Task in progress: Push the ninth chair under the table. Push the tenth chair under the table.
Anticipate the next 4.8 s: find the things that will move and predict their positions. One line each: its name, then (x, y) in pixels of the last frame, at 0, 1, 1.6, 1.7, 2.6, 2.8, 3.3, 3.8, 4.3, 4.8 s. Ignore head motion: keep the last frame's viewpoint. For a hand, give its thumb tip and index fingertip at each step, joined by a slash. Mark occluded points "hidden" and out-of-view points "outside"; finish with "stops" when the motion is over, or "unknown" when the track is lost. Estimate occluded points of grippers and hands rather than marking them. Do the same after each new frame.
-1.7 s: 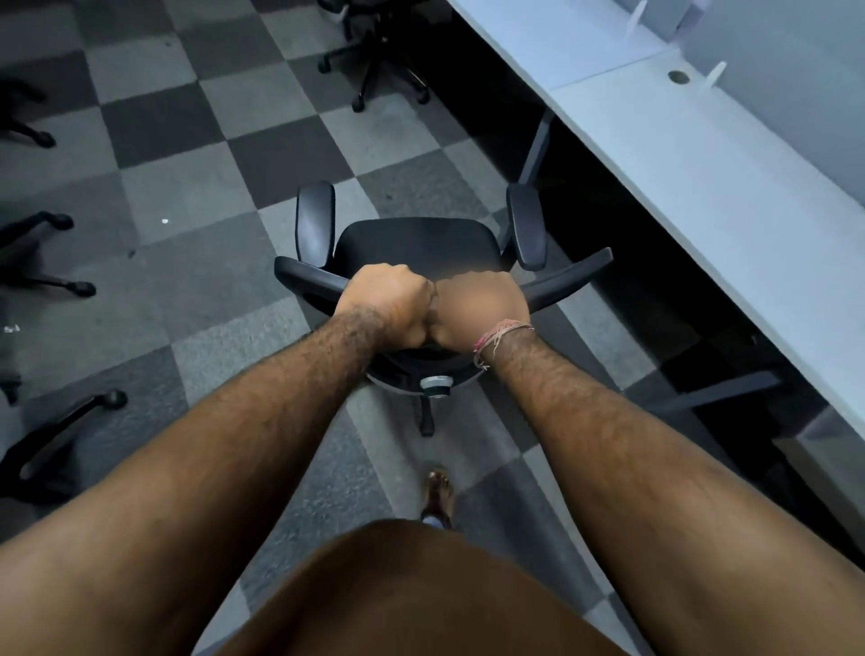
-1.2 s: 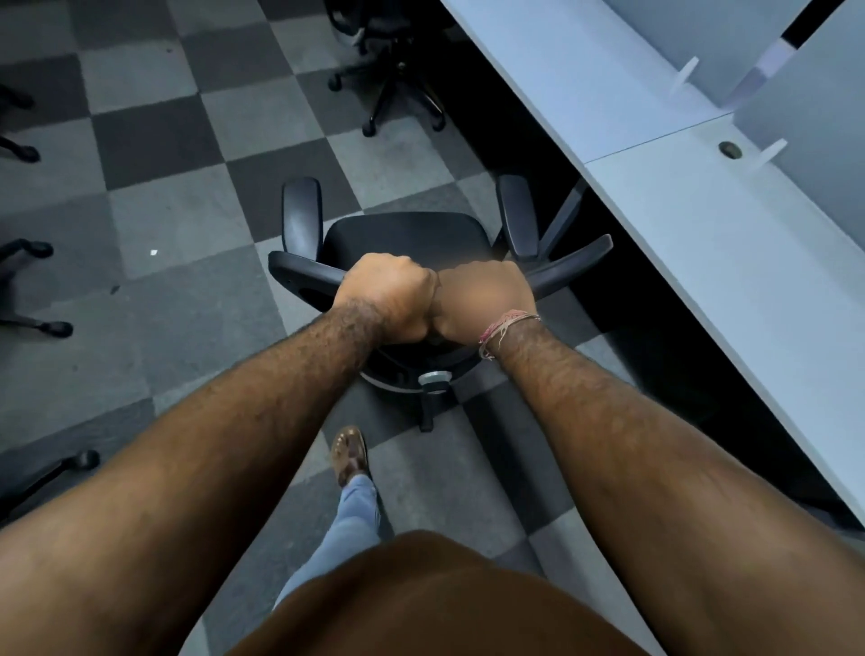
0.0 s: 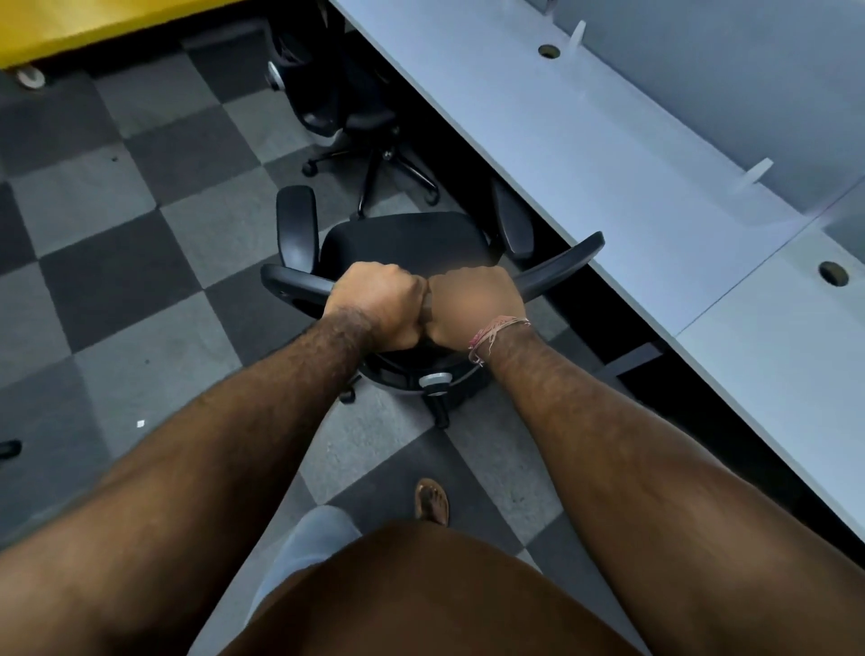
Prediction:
black wheeled office chair: (424, 300) (355, 315) (342, 300) (341, 296) (460, 263) (485, 255) (498, 236) (489, 244) stops
left hand: (421, 312)/(406, 309) (270, 314)/(266, 300) (244, 279)/(247, 265) (243, 272)/(245, 256) (420, 214)/(425, 202) (456, 201)/(459, 189) (476, 166)/(477, 154) (462, 176)/(465, 165) (494, 202)/(513, 198) (575, 491)/(605, 474)
right hand: (432, 313)/(443, 302) (279, 315)/(294, 318) (246, 283)/(265, 286) (245, 277)/(263, 281) (422, 215)/(443, 219) (459, 202)/(479, 204) (481, 174)/(499, 174) (466, 177)/(491, 176) (505, 227)/(531, 224) (580, 493)/(614, 508)

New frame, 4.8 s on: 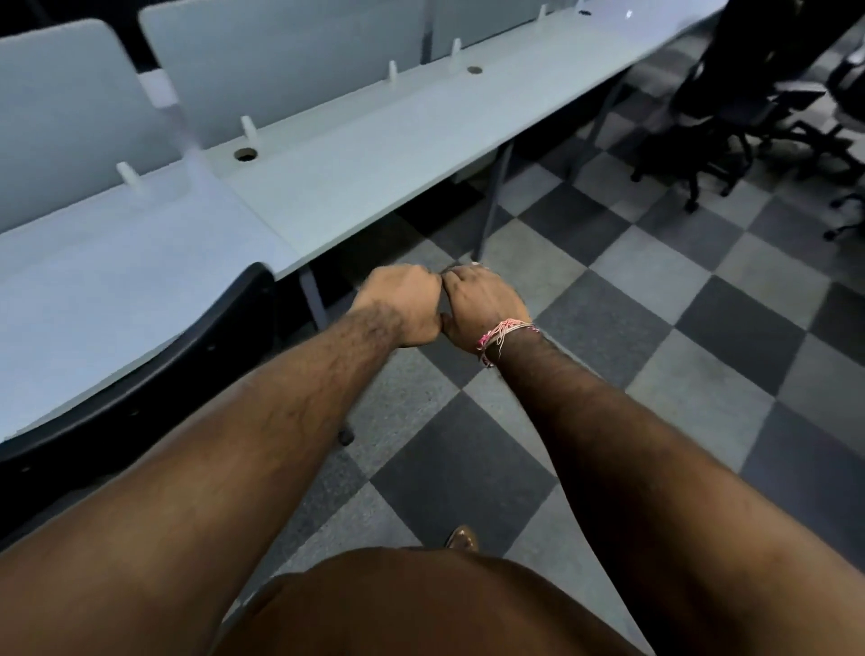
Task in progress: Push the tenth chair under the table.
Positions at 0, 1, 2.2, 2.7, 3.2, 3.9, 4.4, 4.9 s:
left hand: (446, 309)/(430, 292) (670, 181)/(665, 178) (740, 70)/(730, 73) (749, 25)/(743, 30) outside outside outside outside
right hand: (445, 307)/(450, 289) (677, 185)/(682, 180) (743, 68)/(746, 72) (754, 23)/(756, 28) outside outside outside (767, 1)/outside

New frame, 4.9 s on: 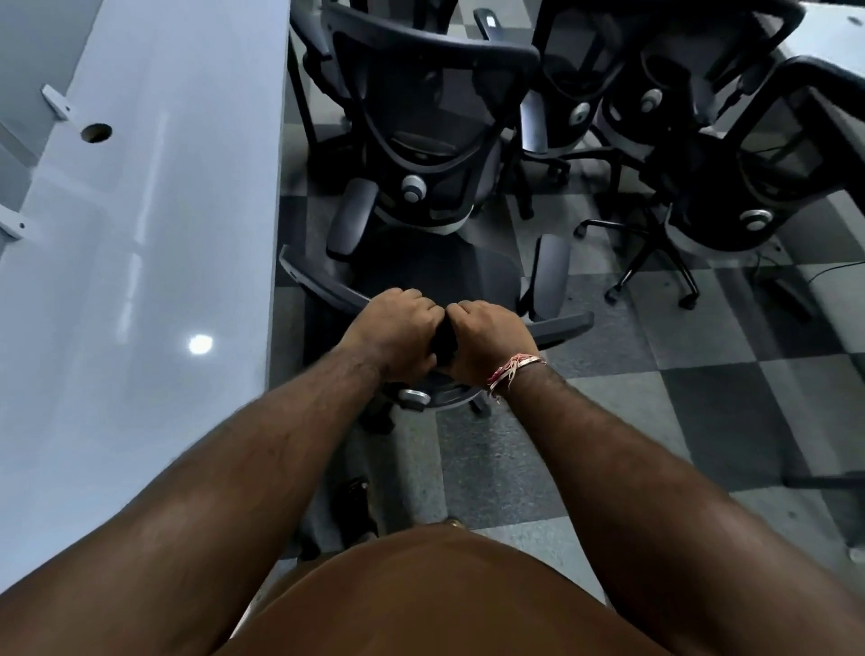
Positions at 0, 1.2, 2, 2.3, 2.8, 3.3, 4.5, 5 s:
black wheeled office chair: (432, 325) (457, 362) (600, 492) (640, 549) (657, 604) (663, 596) (780, 496) (796, 422)
left hand: (436, 350)/(432, 329) (521, 454)/(487, 426) outside/(665, 643) outside outside outside/(726, 646) outside outside
right hand: (438, 355)/(456, 330) (517, 425)/(525, 435) outside outside outside outside outside outside

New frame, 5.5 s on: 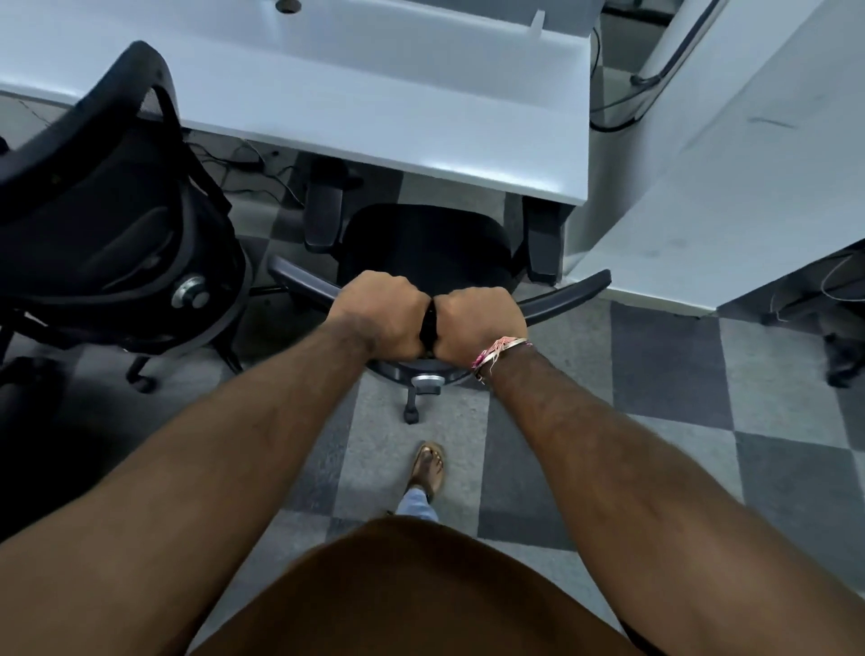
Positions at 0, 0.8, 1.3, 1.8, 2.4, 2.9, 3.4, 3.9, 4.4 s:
black wheeled office chair: (430, 304) (397, 180) (395, 191) (417, 271) stops
black wheeled office chair: (124, 246) (124, 246) (124, 246) (124, 246) (146, 254) (165, 260) (172, 262) (189, 295) (209, 360)
left hand: (427, 328)/(401, 328) (405, 187)/(390, 181) (396, 197)/(384, 193) (338, 175)/(331, 164) (94, 151)/(73, 150) (24, 190)/outside (28, 197)/outside (63, 267)/(66, 274) (172, 378)/(166, 391)
right hand: (439, 324)/(449, 324) (409, 193)/(423, 185) (403, 198)/(412, 192) (353, 184)/(359, 165) (114, 154)/(116, 143) (25, 191)/(17, 170) (39, 183)/(45, 182) (93, 246)/(104, 244) (188, 356)/(198, 347)

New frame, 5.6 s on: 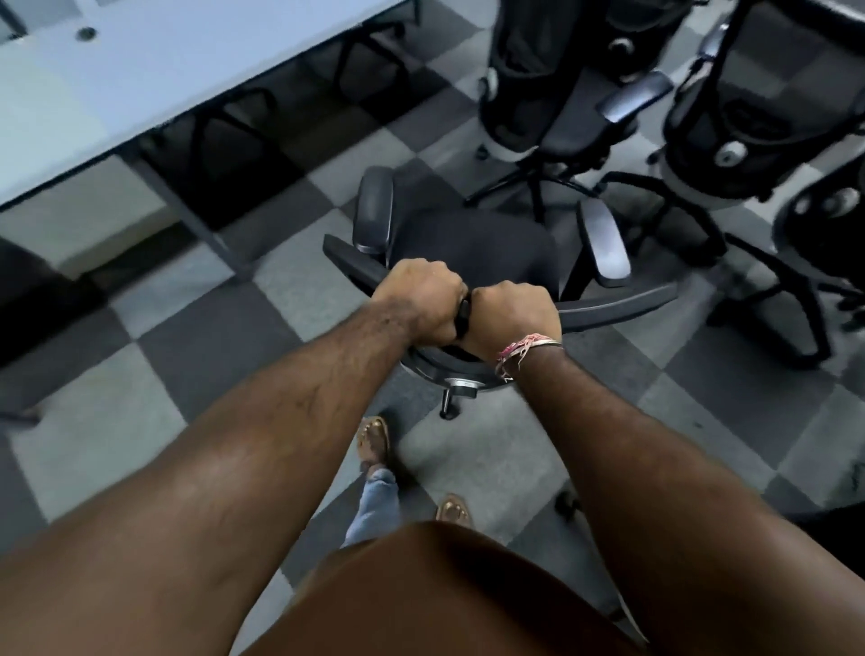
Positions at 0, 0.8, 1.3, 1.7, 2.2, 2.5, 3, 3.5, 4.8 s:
black wheeled office chair: (470, 304) (187, 422) (6, 535) outside outside outside outside outside outside
left hand: (447, 315)/(442, 315) (184, 447)/(169, 454) (22, 558)/outside outside outside outside outside outside outside
right hand: (459, 319)/(486, 323) (205, 435)/(227, 427) (52, 532)/(75, 520) outside outside outside outside outside outside

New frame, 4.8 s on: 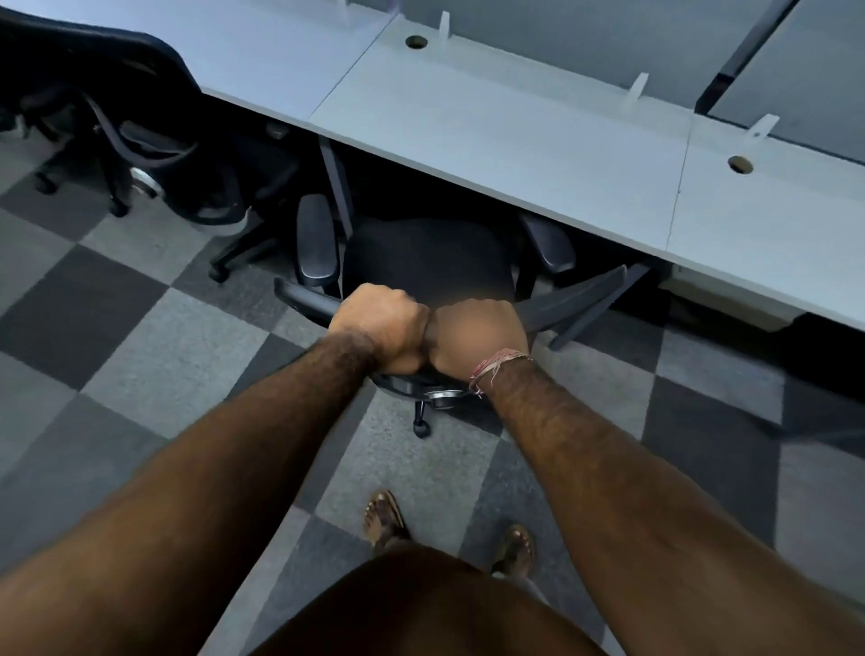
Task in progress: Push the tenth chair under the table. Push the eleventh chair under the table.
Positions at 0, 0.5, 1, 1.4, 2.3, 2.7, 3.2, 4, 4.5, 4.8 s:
black wheeled office chair: (432, 314) (430, 342) (431, 324) (435, 296) (439, 247) (443, 249) (445, 250) (473, 228) (473, 228) hidden
left hand: (424, 344)/(405, 336) (387, 388)/(371, 377) (364, 342)/(346, 327) (370, 279)/(355, 265) (397, 174)/(388, 163) (395, 177)/(387, 167) (404, 181)/(408, 169) (627, 321)/(637, 312) (853, 512)/(857, 501) outside
right hand: (438, 341)/(449, 331) (406, 389)/(417, 379) (374, 343)/(392, 338) (378, 281)/(395, 279) (410, 171)/(419, 170) (405, 175)/(417, 173) (414, 178)/(436, 171) (629, 316)/(661, 322) outside outside

